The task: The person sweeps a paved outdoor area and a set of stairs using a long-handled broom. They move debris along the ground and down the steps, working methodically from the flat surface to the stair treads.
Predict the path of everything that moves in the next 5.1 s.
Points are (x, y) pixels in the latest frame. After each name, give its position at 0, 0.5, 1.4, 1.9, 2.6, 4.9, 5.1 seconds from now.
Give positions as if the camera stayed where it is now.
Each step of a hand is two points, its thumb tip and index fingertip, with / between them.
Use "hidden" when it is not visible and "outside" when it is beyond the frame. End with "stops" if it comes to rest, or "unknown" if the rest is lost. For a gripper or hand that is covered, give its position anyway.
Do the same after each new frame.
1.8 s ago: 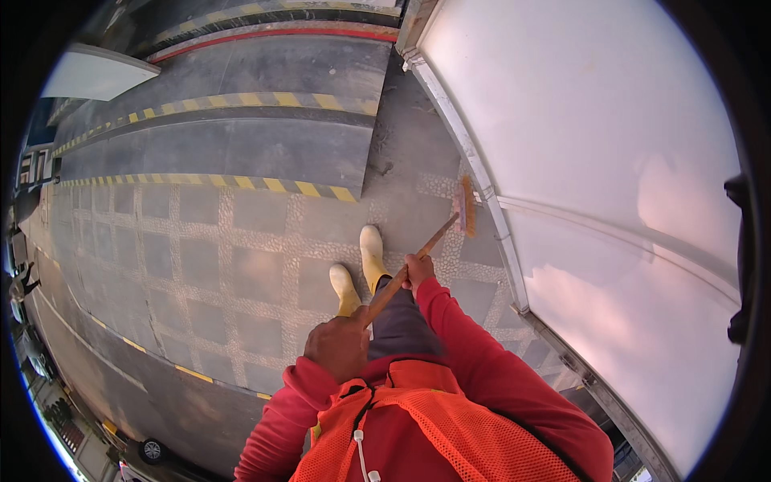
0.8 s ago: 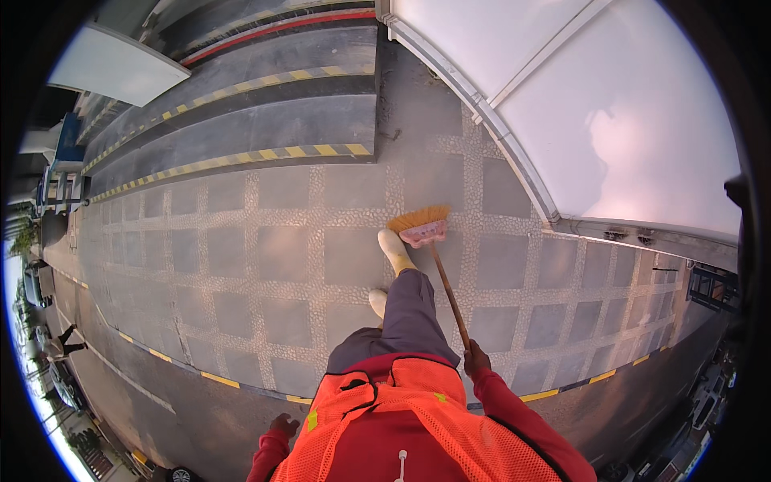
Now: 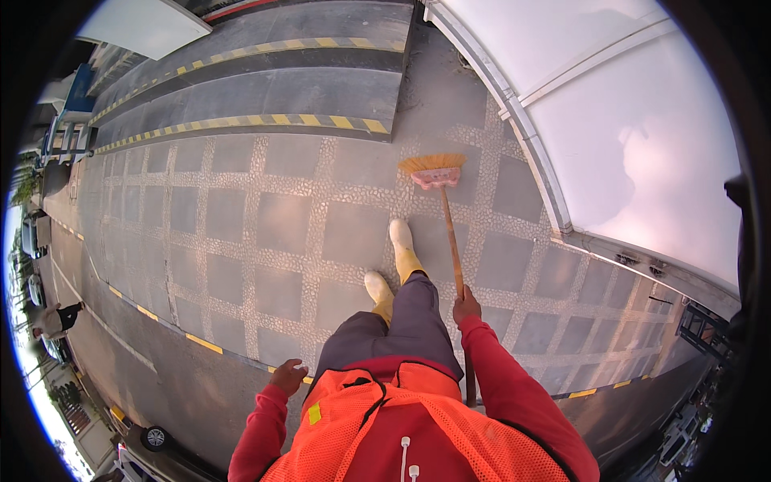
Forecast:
wooden-handled broom with pink head and orange bristles: (453, 241) (446, 258) (414, 213) (466, 268) (459, 133) (385, 92) (296, 61)
left hand: (305, 367)/(298, 360) (296, 387)/(293, 383) (310, 353)/(304, 344) (297, 379)/(293, 372) (278, 316)/(273, 304) (401, 146)/(392, 99) (205, 53)/(205, 61)
right hand: (458, 291)/(467, 277) (489, 317)/(491, 295) (470, 255)/(466, 235) (484, 337)/(491, 318) (471, 175)/(473, 160) (400, 124)/(398, 119) (331, 113)/(345, 90)

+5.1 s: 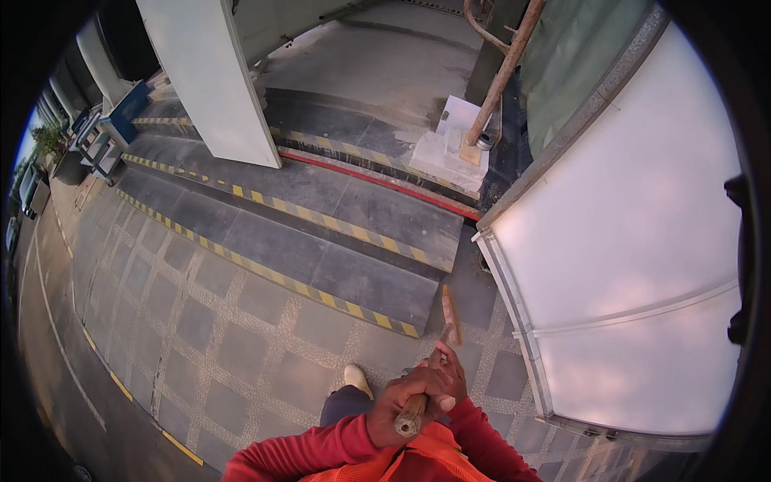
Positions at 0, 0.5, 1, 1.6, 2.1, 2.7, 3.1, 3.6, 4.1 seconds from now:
wooden-handled broom with pink head and orange bristles: (437, 353) (326, 192) (353, 92) (363, 66) (348, 61) (363, 59) (363, 70) (360, 84) (323, 94)
left hand: (450, 406)/(438, 400) (52, 377)/(72, 359) (347, 87)/(325, 85) (312, 5)/(297, 12) (185, 69)/(196, 84) (240, 71)/(256, 60) (239, 88)/(252, 77) (244, 105)/(249, 99) (188, 142)/(183, 152)
right hand: (427, 368)/(435, 346) (313, 214)/(317, 208) (359, 130)/(356, 123) (363, 119)/(363, 117) (345, 109)/(344, 104) (371, 89)/(373, 84) (368, 97)/(368, 98) (368, 108)/(367, 107) (312, 121)/(309, 116)

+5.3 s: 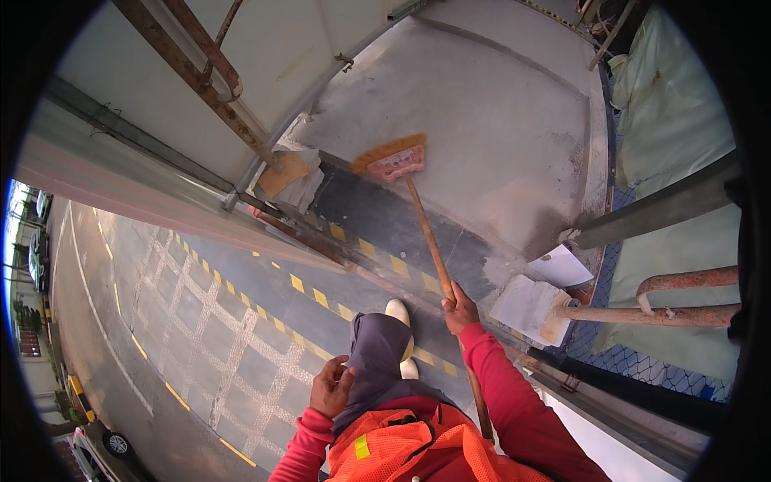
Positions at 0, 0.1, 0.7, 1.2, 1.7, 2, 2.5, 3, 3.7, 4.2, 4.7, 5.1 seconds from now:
wooden-handled broom with pink head and orange bristles: (438, 260) (439, 229) (373, 164) (494, 126) (449, 89) (533, 77) (466, 88) (535, 74) (575, 87) (473, 227) (527, 14) outside
left hand: (351, 373)/(347, 362) (377, 365)/(374, 351) (304, 366)/(300, 359) (325, 402)/(320, 398) (339, 343)/(331, 337) (332, 328)/(329, 333) (328, 171)/(320, 177) (297, 293)/(291, 302) (282, 175)/(276, 184) (286, 80)/(282, 86) outside unknown
right hand: (443, 297)/(454, 277) (442, 259)/(452, 243) (392, 187)/(394, 176) (525, 165)/(524, 149) (469, 95)/(466, 94) (568, 92)/(562, 85) (492, 93)/(486, 90) (575, 84)/(559, 73) (601, 108)/(600, 107) (462, 280)/(477, 287) (503, 40)/(510, 50) (500, 25)/(508, 37)

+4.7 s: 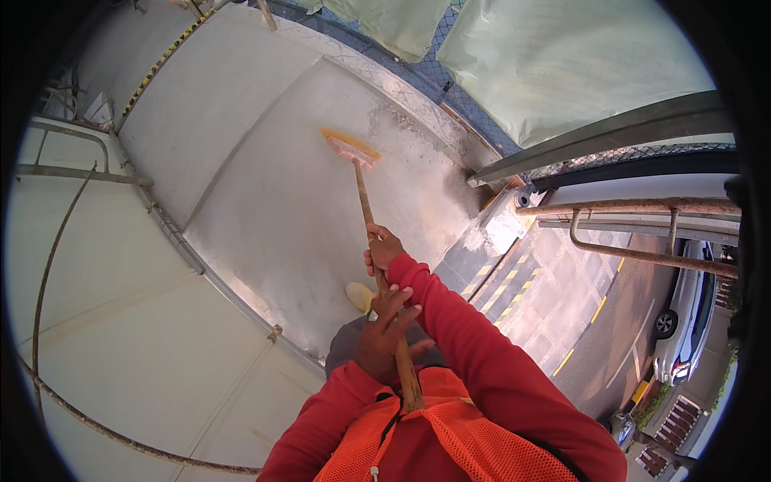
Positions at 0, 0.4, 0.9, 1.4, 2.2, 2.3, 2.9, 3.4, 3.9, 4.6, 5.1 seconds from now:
wooden-handled broom with pink head and orange bristles: (369, 222) (408, 252) (399, 151) (414, 97) (375, 84) (405, 122) (359, 85) (420, 152) (413, 152) (385, 96) (365, 77)
left hand: (423, 337)/(411, 311) (352, 344)/(338, 339) (360, 119)/(358, 127) (359, 46)/(355, 63) (287, 20)/(269, 52) (328, 55)/(315, 73) (277, 37)/(274, 54) (383, 104)/(376, 115) (357, 83)/(343, 96) (317, 5)/(287, 35) (343, 23)/(306, 44)
right hand: (376, 246)/(370, 228) (387, 265)/(397, 258) (387, 177)/(396, 181) (414, 131)/(419, 130) (362, 130)/(369, 128) (387, 168)/(397, 170) (349, 124)/(354, 120) (418, 185)/(424, 187) (397, 195)/(404, 196) (360, 142)/(367, 141) (343, 117)/(350, 118)

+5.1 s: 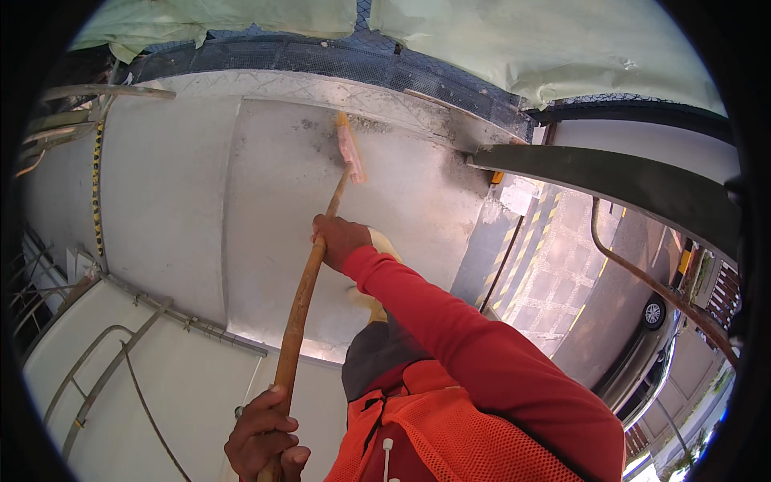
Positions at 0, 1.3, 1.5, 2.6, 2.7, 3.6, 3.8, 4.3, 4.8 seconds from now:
wooden-handled broom with pink head and orange bristles: (319, 246) (489, 308) (483, 307) (509, 318) (505, 310) (342, 437) (326, 445) (320, 384) (384, 437)
left hand: (318, 452)/(292, 437) (500, 378)/(492, 370) (501, 363)/(496, 359) (522, 387)/(520, 381) (521, 368)/(518, 362) outside outside (355, 438)/(352, 441) (440, 480)/outside
right hand: (316, 240)/(323, 235) (469, 293)/(477, 283) (463, 296)/(469, 285) (491, 305)/(495, 293) (487, 298)/(490, 287) (353, 392)/(354, 383) (346, 415)/(340, 409) (332, 347)/(327, 346) (399, 403)/(397, 399)

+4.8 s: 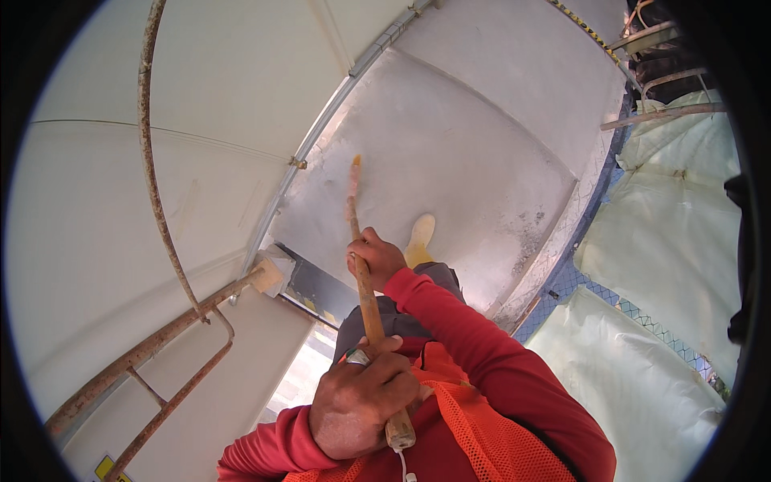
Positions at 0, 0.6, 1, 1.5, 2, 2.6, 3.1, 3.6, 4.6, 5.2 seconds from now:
wooden-handled broom with pink head and orange bristles: (359, 253) (489, 251) (473, 279) (466, 172) (452, 99) (478, 66) (483, 34) (553, 98) (493, 50) (588, 128)
left hand: (424, 389)/(401, 389) (521, 340)/(508, 341) (537, 365)/(531, 365) (528, 295)/(526, 284) (470, 139)/(465, 125) (520, 94)/(519, 83) (554, 52)/(545, 41) (578, 92)/(575, 85) (496, 4)/outside (626, 80)/(610, 66)
right hand: (350, 260)/(353, 257) (469, 248)/(472, 244) (437, 279)/(439, 274) (427, 183)/(431, 180) (434, 122)/(438, 120) (453, 89)/(457, 87) (439, 55)/(442, 56) (521, 119)/(523, 119) (453, 78)/(460, 76) (537, 127)/(542, 130)

